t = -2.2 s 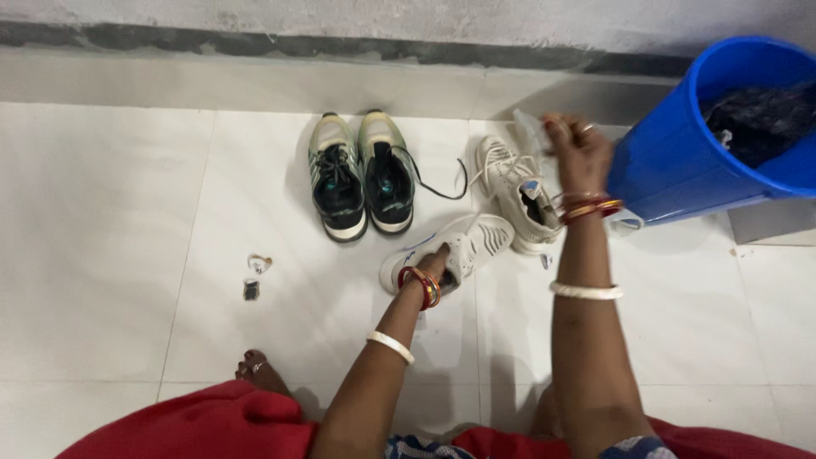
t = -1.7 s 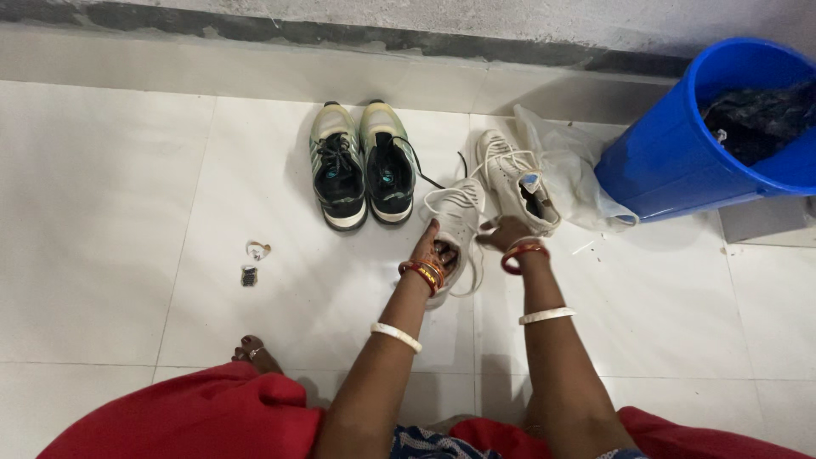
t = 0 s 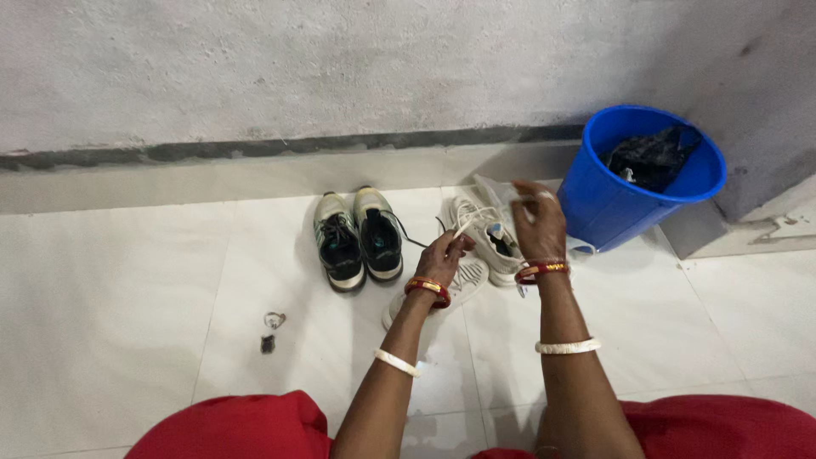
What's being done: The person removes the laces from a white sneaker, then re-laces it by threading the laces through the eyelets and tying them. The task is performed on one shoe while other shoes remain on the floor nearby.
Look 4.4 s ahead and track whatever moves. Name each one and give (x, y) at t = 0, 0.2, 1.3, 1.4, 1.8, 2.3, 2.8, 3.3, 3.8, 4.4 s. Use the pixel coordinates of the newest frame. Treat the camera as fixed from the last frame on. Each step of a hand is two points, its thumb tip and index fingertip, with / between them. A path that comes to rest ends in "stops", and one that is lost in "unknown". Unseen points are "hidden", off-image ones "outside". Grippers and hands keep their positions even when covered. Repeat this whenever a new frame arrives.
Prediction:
white sneaker: (456, 283) (456, 283) (456, 283) (456, 283) (438, 286) (438, 284) (435, 285) (440, 295) stops
white shoelace: (474, 217) (464, 216) (445, 221) (444, 223) (449, 277) (451, 280) (457, 263) (452, 221) (463, 206) (459, 231)
left hand: (462, 235)/(468, 239) (460, 231)/(469, 239) (415, 219)/(426, 221) (418, 230)/(424, 235) (441, 308)/(430, 276) (423, 296)/(418, 274) (440, 294)/(428, 276) (434, 214)/(435, 206) (446, 211)/(447, 199) (463, 247)/(455, 237)
right hand: (515, 208)/(518, 192) (487, 276)/(494, 262) (466, 228)/(456, 237) (467, 233)/(461, 241) (453, 283)/(459, 282) (473, 275)/(468, 277) (481, 236)/(476, 245) (462, 213)/(453, 223) (473, 218)/(465, 223) (461, 213)/(445, 211)

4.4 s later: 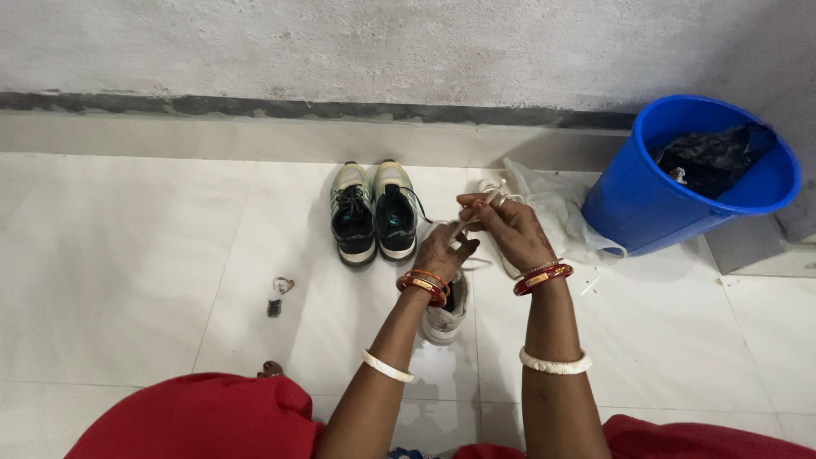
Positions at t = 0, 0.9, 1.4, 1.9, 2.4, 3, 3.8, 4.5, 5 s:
white shoelace: (474, 222) (448, 266) (439, 273) (450, 275) (449, 268) (463, 200) (482, 207) (460, 228) (479, 253)
left hand: (477, 239)/(469, 227) (458, 296)/(442, 261) (442, 286)/(433, 258) (434, 285)/(430, 262) (441, 272)/(438, 261) (440, 191)/(457, 202) (471, 193)/(481, 199) (394, 202)/(400, 208) (402, 232)/(402, 237)
right hand: (477, 204)/(461, 200) (466, 264)/(471, 264) (476, 257)/(481, 263) (493, 256)/(486, 261) (459, 264)/(458, 251) (478, 201)/(469, 203) (497, 198)/(487, 187) (513, 210)/(509, 208) (553, 197)/(549, 200)

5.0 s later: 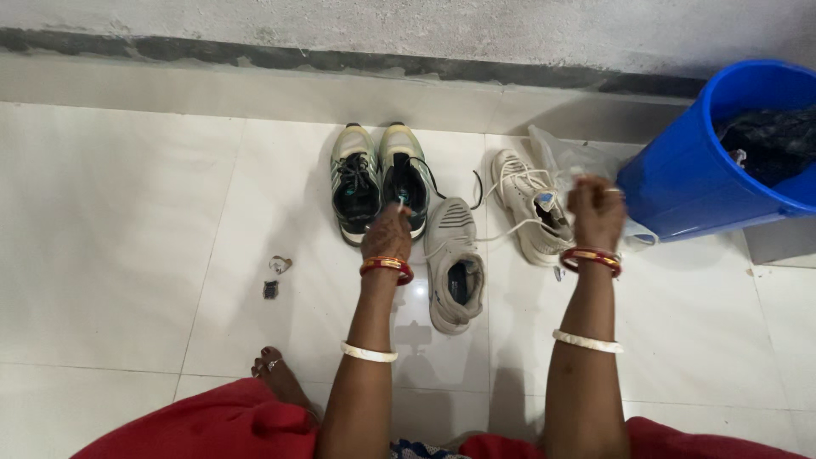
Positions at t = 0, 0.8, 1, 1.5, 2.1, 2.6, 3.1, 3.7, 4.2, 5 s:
white sneaker: (453, 263) (459, 255) (458, 252) (460, 254) (467, 255) stops
white shoelace: (491, 237) (424, 259) (423, 267) (431, 268) (436, 263) stops
left hand: (405, 210)/(404, 214) (457, 249)/(471, 265) (448, 247)/(465, 258) (472, 265)/(473, 276) (465, 264)/(475, 268) (476, 267)/(479, 288) (481, 272)/(491, 294) (481, 271)/(482, 290) stops
right hand: (581, 178)/(575, 180) (479, 257)/(473, 250) (489, 251)/(484, 244) (487, 250)/(489, 251) (480, 248)/(483, 248) (483, 255)/(489, 253) (492, 251)/(503, 251) (487, 256)/(498, 259) (485, 255)/(495, 256) (482, 255)/(487, 259)

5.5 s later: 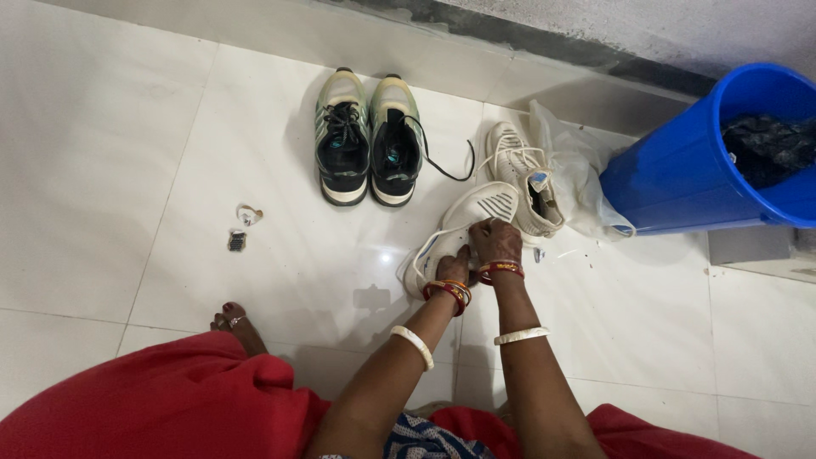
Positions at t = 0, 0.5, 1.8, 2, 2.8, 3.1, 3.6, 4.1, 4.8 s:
left hand: (465, 245)/(471, 266) (462, 242)/(463, 260) (466, 238)/(473, 246) (453, 227)/(467, 235) (455, 232)/(462, 240) (454, 230)/(463, 253) (450, 227)/(460, 244) (453, 229)/(464, 233) (443, 225)/(457, 227)
right hand: (473, 226)/(480, 229) (474, 232)/(477, 227) (471, 227)/(473, 227) (474, 226)/(474, 226) (467, 225)/(472, 224) (459, 230)/(464, 219) (458, 232)/(461, 224) stops

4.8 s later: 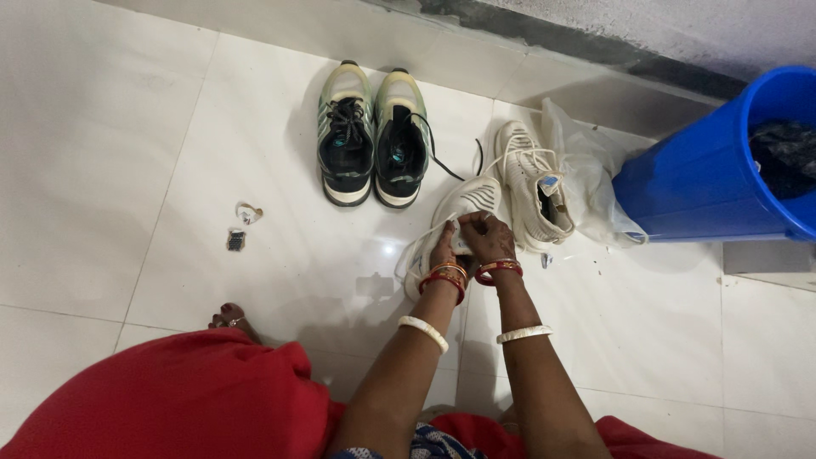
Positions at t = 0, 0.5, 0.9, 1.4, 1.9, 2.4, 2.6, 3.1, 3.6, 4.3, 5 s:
left hand: (448, 223)/(462, 225) (448, 222)/(461, 222) (452, 226)/(461, 232) (443, 226)/(461, 229) (454, 226)/(463, 249) (459, 229)/(467, 256) (453, 228)/(459, 250) (458, 230)/(460, 249) (458, 226)/(465, 235) (462, 227)/(467, 246) (463, 228)/(464, 253)

